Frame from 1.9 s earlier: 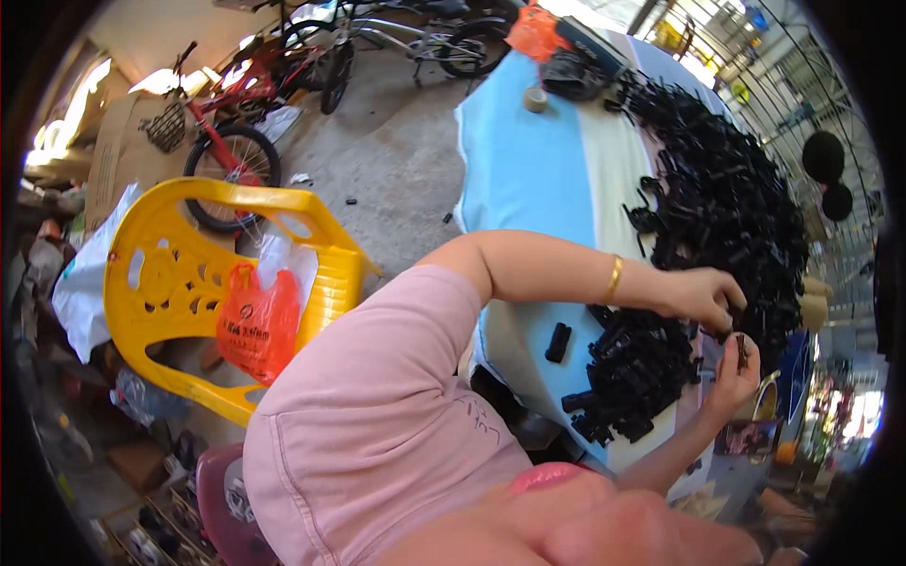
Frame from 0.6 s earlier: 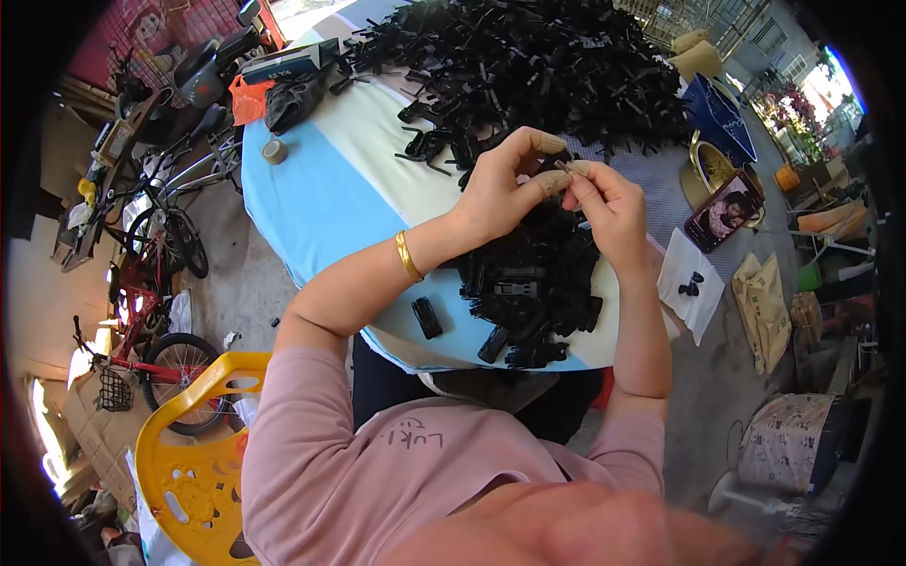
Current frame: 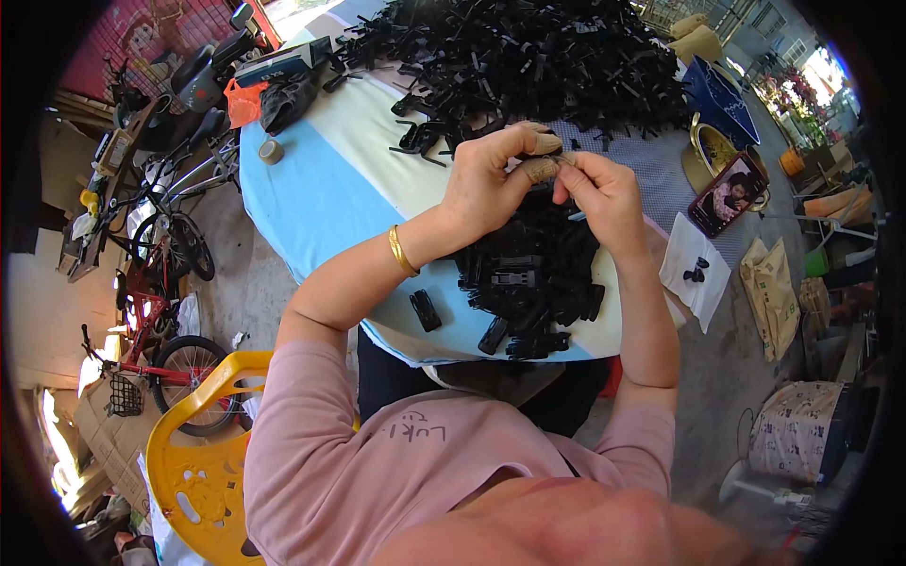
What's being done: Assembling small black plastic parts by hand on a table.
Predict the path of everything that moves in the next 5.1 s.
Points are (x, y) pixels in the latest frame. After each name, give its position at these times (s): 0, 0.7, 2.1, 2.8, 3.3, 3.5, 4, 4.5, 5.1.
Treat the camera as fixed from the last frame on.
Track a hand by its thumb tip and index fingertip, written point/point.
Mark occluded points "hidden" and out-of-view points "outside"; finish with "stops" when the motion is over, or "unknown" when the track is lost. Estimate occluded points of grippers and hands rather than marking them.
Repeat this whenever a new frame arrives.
black plastic part: hidden hidden hidden (484, 123) (549, 151) (541, 163) (539, 145) (538, 156) (567, 166)
small thin metal blade: (558, 158) hidden (578, 143) (555, 144) (570, 152) (566, 153) (556, 157) stops
left hand: (551, 162)/(547, 143) (542, 166)/(558, 131) (540, 174)/(550, 128) (494, 134)/(493, 134) (533, 138)/(544, 136) (542, 174)/(559, 143) (542, 163)/(553, 124) (541, 167)/(545, 138) (539, 190)/(559, 115)
right hand: (561, 170)/(553, 174) (553, 172)/(564, 159) (586, 148)/(575, 152) (561, 151)/(563, 143) (560, 157)/(561, 137) (560, 164)/(556, 149) (567, 166)/(554, 159) (557, 172)/(546, 166) (586, 161)/(586, 146)

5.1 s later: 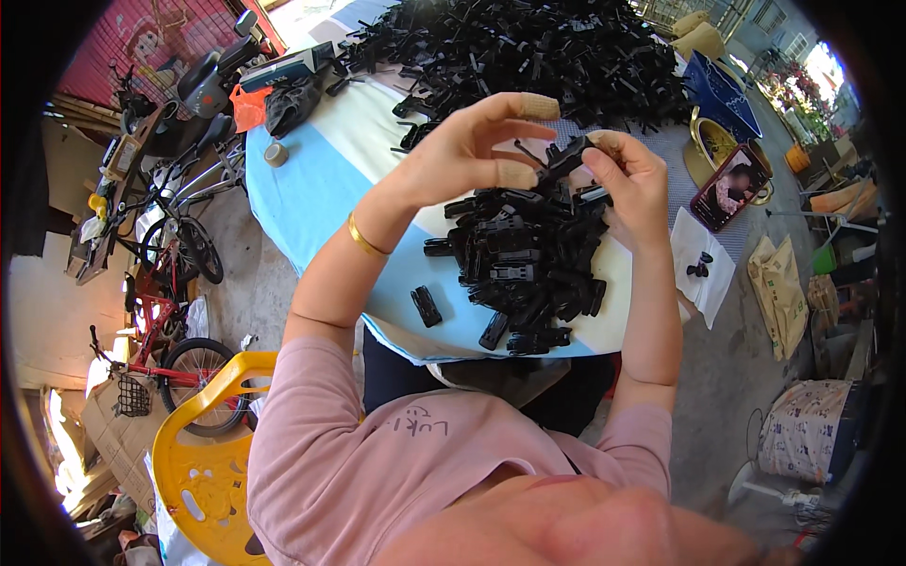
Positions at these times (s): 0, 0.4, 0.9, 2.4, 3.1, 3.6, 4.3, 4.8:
black plastic part: (565, 158) (556, 183) (543, 145) hidden hidden hidden hidden hidden
black plastic part: hidden hidden hidden (456, 99) (555, 145) (536, 133) (492, 111) (528, 136)
small thin metal blade: (555, 155) (555, 155) (555, 154) (555, 148) (580, 136) (549, 149) (562, 140) (543, 152)
left hand: (535, 182)/(555, 109) (547, 190)/(542, 179) (547, 162)/(545, 133) (455, 99)/(452, 93) (541, 142)/(555, 124) (536, 154)/(543, 113) (506, 119)/(510, 77) (537, 152)/(542, 124)
right hand: (585, 154)/(584, 140) (564, 173)/(554, 157) (561, 162)/(555, 159) (554, 155)/(559, 146) (571, 145)/(577, 128) (553, 155)/(558, 138) (563, 148)/(571, 133) (555, 157)/(548, 146)

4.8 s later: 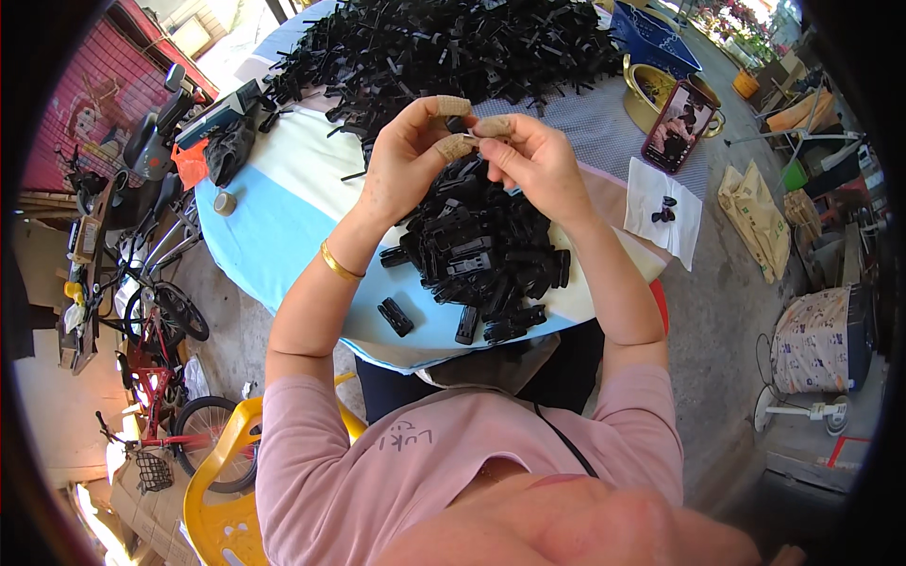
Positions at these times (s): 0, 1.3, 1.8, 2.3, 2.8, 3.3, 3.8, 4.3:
black plastic part: (457, 126) (469, 140) (486, 162) (466, 132) (470, 139) (498, 143) stops
black plastic part: hidden hidden hidden hidden hidden hidden (424, 130) (446, 117)
small thin metal blade: (473, 139) hidden hidden (501, 114) (484, 143) (516, 103) (510, 105) (504, 111)
left hand: (467, 140)/(466, 110) (479, 158)/(463, 99) (464, 187)/(479, 142) (476, 149)/(464, 136) (475, 152)/(470, 130) (479, 171)/(478, 151) (428, 121)/(428, 108) (446, 131)/(456, 120)
right hand: (486, 140)/(477, 131) (477, 152)/(484, 132) (504, 138)/(494, 133) (505, 132)/(492, 123) (490, 150)/(484, 160) (523, 110)/(514, 110) (519, 109)/(517, 108) (504, 117)/(508, 110)

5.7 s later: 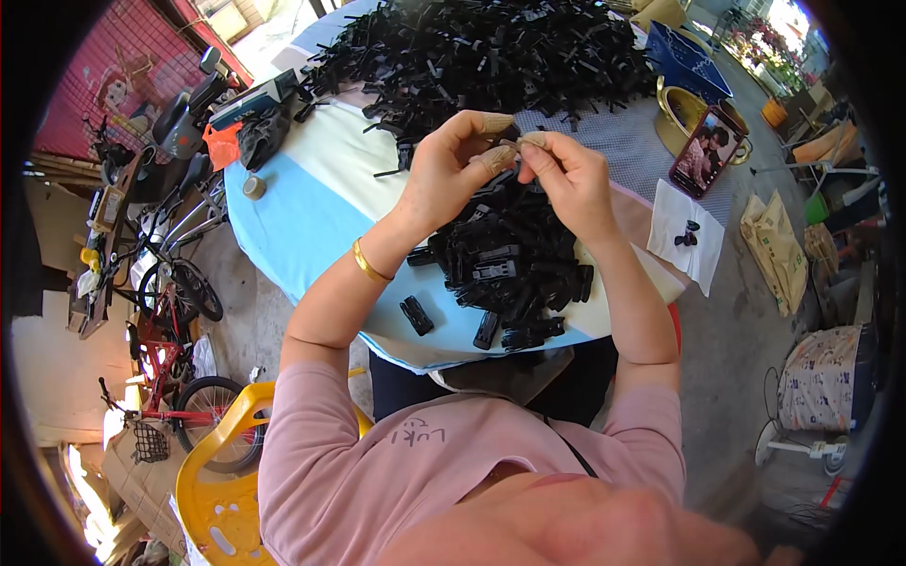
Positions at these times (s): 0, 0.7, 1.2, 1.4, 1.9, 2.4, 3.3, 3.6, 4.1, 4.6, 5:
black plastic part: (503, 139) (476, 124) (510, 150) (507, 149) (498, 142) (493, 148) hidden hidden hidden hidden hidden
black plastic part: hidden hidden hidden hidden hidden hidden (490, 131) (491, 137) (502, 140) (505, 143) (501, 131)
small thin metal blade: (518, 144) (538, 143) (545, 146) (529, 150) (511, 148) (514, 148) (515, 153) (518, 159) (528, 129) (516, 149) (519, 143)
left hand: (505, 154)/(508, 125) (461, 113)/(482, 92) (498, 147)/(508, 116) (517, 183)/(519, 129) (509, 158)/(506, 122) (505, 161)/(500, 134) (472, 137)/(479, 122) (490, 140)/(497, 115) (510, 163)/(500, 107) (508, 156)/(505, 129) (498, 143)/(499, 110)
right hand: (527, 149)/(518, 149) (525, 147)/(528, 139) (527, 156)/(529, 143) (516, 159)/(520, 147) (525, 155)/(511, 149) (522, 157)/(509, 157) (516, 159)/(517, 142) (510, 166)/(514, 152) (529, 141)/(525, 137) (522, 153)/(512, 158) (517, 152)/(510, 153)

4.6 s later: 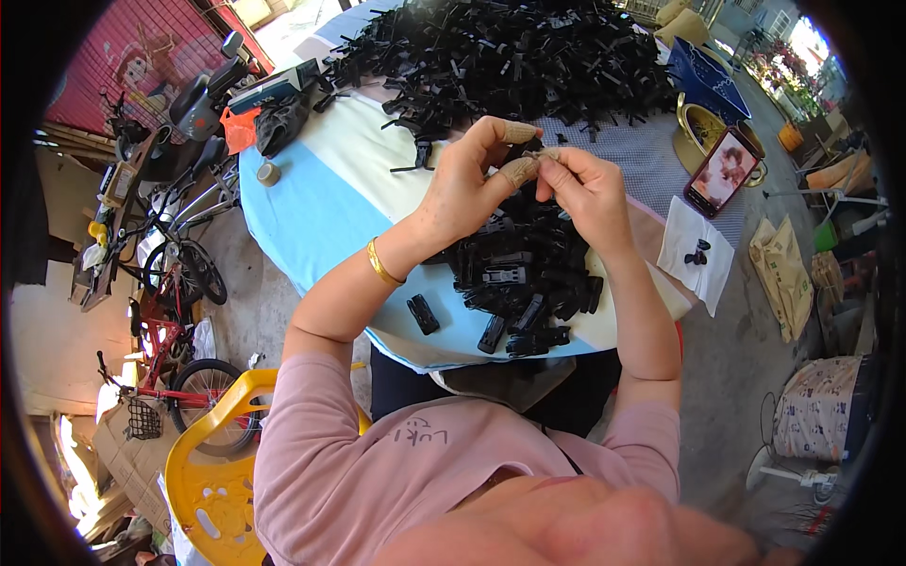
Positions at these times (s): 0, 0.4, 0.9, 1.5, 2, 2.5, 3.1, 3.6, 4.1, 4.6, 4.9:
black plastic part: (527, 149) (524, 137) (529, 156) (518, 151) (514, 159) (546, 159) hidden hidden hidden hidden hidden
black plastic part: (422, 153) (422, 153) (422, 153) (422, 153) (422, 153) (422, 153) (465, 146) (528, 151) (543, 165) (520, 148) (526, 155)
small thin metal blade: (538, 156) (541, 150) (563, 158) (533, 158) (534, 159) (550, 143) (539, 154) (518, 184) (547, 166) (530, 159) (533, 159)
left hand: (529, 163)/(529, 135) (521, 148)/(525, 115) (521, 157)/(537, 126) (532, 174)/(536, 133) (528, 170)/(528, 146) (430, 111)/(421, 105) (447, 132)/(446, 95) (508, 147)/(517, 129) (527, 194)/(541, 141) (530, 169)/(530, 133) (525, 173)/(527, 146)
right hand: (543, 160)/(533, 164) (539, 159)/(532, 159) (547, 162)/(554, 155) (545, 159)/(530, 158) (536, 164)/(524, 170) (563, 145)/(555, 145) (537, 162)/(541, 152) (514, 189)/(524, 176) (525, 175)/(529, 168) (543, 162)/(528, 164) (540, 167)/(527, 174)

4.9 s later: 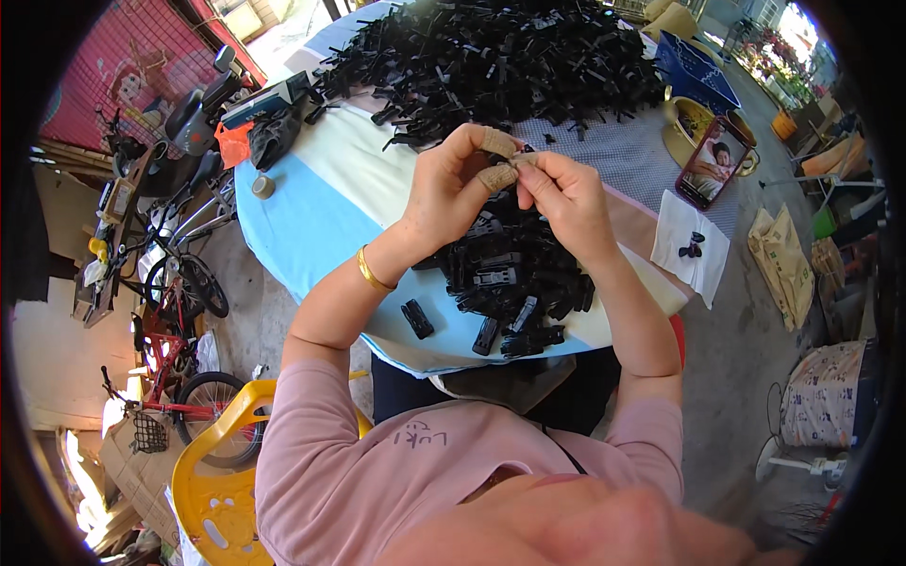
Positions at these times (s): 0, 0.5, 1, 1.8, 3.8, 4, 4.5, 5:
black plastic part: (501, 157) (532, 166) (538, 186) (507, 147) hidden hidden hidden hidden
black plastic part: hidden hidden hidden hidden (502, 147) (519, 173) (512, 149) (503, 159)
small thin metal blade: (515, 161) hidden hidden (516, 158) (505, 187) (537, 158) (518, 159) (512, 168)
left hand: (509, 175)/(508, 148) (517, 190)/(509, 127) (499, 203)/(512, 178) (501, 163)/(502, 140) (498, 163)/(507, 123) (508, 170)/(521, 130) (507, 164)/(506, 139) (502, 174)/(502, 156)
right hand: (523, 168)/(511, 177) (512, 172)/(519, 156) (531, 177)/(522, 162) (530, 163)/(524, 164) (501, 191)/(510, 181) (519, 168)/(535, 167) (532, 159)/(522, 162) (519, 167)/(509, 180)

